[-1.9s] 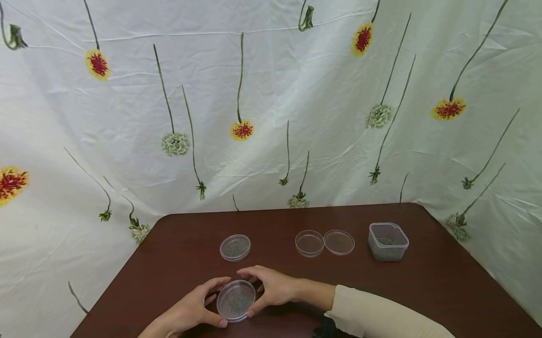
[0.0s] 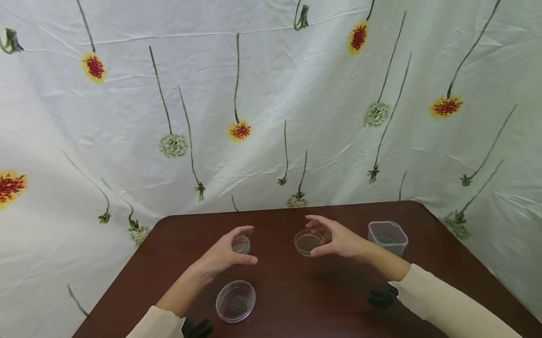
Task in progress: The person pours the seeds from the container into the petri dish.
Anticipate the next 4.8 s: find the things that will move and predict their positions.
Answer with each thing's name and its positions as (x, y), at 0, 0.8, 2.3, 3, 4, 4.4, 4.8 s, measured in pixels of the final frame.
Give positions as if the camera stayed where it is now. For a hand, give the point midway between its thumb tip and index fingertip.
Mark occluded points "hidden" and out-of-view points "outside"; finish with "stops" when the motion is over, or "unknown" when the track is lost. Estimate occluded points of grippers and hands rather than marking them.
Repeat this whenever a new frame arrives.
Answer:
square plastic seed container: (387, 238) (387, 238) (387, 240) (387, 239) (369, 224) (356, 220) (343, 219)
left hand: (245, 242) (286, 232) (293, 240) stops
right hand: (296, 232) (341, 212) (375, 233) (375, 232) (356, 217) (344, 215) (332, 214)

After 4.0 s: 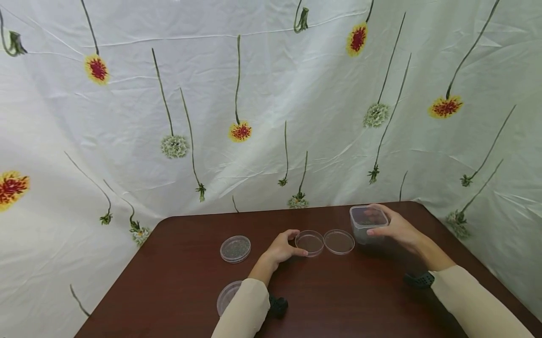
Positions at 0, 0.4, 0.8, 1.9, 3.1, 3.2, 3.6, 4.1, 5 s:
square plastic seed container: (369, 224) (356, 220) (343, 219) (326, 221) (317, 223) stops
right hand: (356, 218) (344, 216) (332, 215) (314, 219) (306, 221) stops

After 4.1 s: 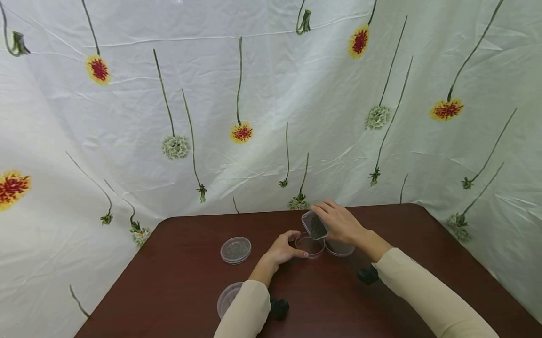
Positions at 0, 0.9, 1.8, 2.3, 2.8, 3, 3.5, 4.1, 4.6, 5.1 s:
square plastic seed container: (317, 224) (316, 225) (316, 224) (314, 216) (315, 213) (316, 214) (327, 220) (336, 219) (348, 217) (367, 215)
right hand: (304, 223) (305, 222) (305, 222) (305, 214) (305, 211) (306, 211) (313, 214) (322, 212) (335, 211) (354, 210)

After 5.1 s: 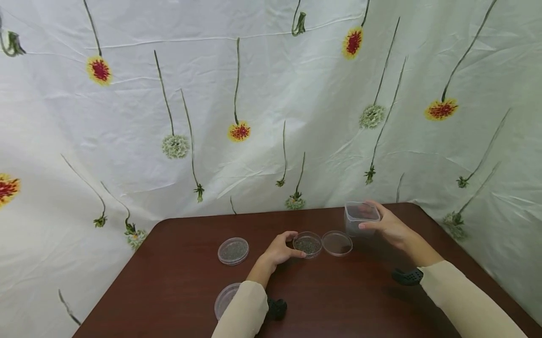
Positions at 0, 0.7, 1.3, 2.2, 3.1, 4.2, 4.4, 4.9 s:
square plastic seed container: (362, 219) (382, 226) (390, 233) stops
right hand: (350, 212) (370, 220) (381, 229) (385, 215) (333, 216) (324, 231) (326, 237) (326, 244)

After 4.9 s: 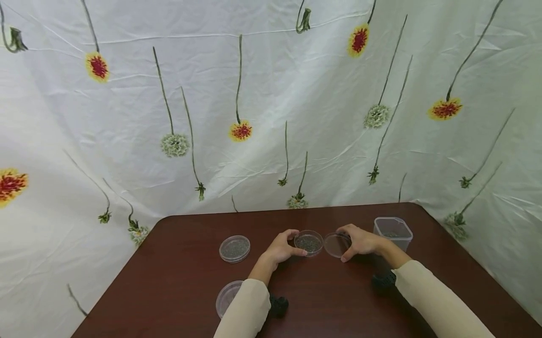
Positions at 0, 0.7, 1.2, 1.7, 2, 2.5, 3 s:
clear round petri dish lid: (338, 245) (335, 234) (326, 230) (320, 232) (315, 236) (309, 239) (309, 240)
right hand: (327, 244) (321, 230) (310, 228) (303, 229) (300, 232) (299, 238) (300, 239)

